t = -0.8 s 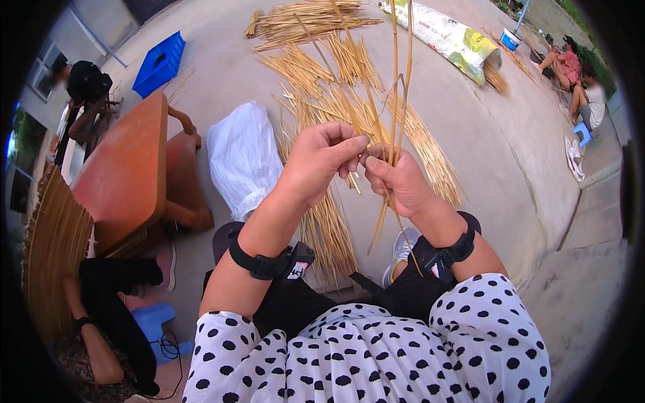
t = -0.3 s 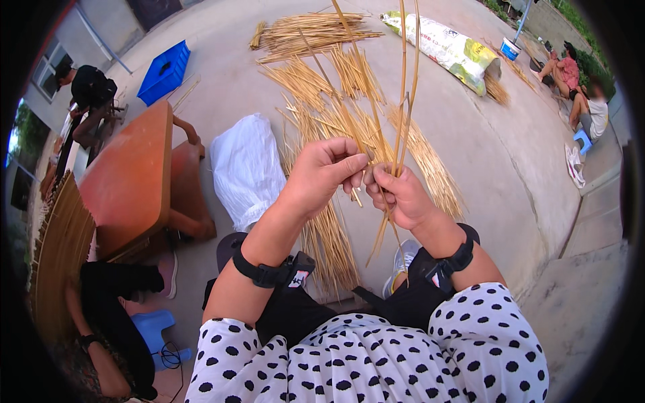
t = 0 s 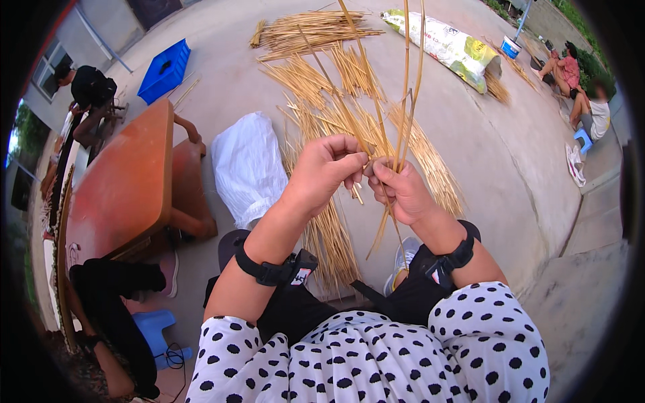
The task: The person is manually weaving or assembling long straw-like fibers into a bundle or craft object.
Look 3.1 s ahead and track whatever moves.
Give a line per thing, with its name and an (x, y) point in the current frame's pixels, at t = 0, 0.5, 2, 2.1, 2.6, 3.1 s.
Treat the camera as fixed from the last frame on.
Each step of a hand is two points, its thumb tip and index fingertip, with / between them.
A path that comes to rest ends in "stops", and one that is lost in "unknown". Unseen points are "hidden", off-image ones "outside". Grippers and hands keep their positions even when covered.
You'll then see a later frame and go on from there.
bunch of long straw stalks: (393, 139) (388, 127) (381, 146) (373, 148) (370, 132) (371, 132)
left hand: (365, 155)/(366, 159) (362, 144)/(362, 149) (232, 236)/(236, 235) (252, 257)/(254, 259) (269, 221)/(267, 214) (291, 196)/(294, 184)
right hand: (378, 163)/(370, 174) (374, 153)/(371, 162) (361, 156)/(357, 159) (359, 152)/(356, 154) (357, 135)/(355, 137) (355, 179)/(351, 174)

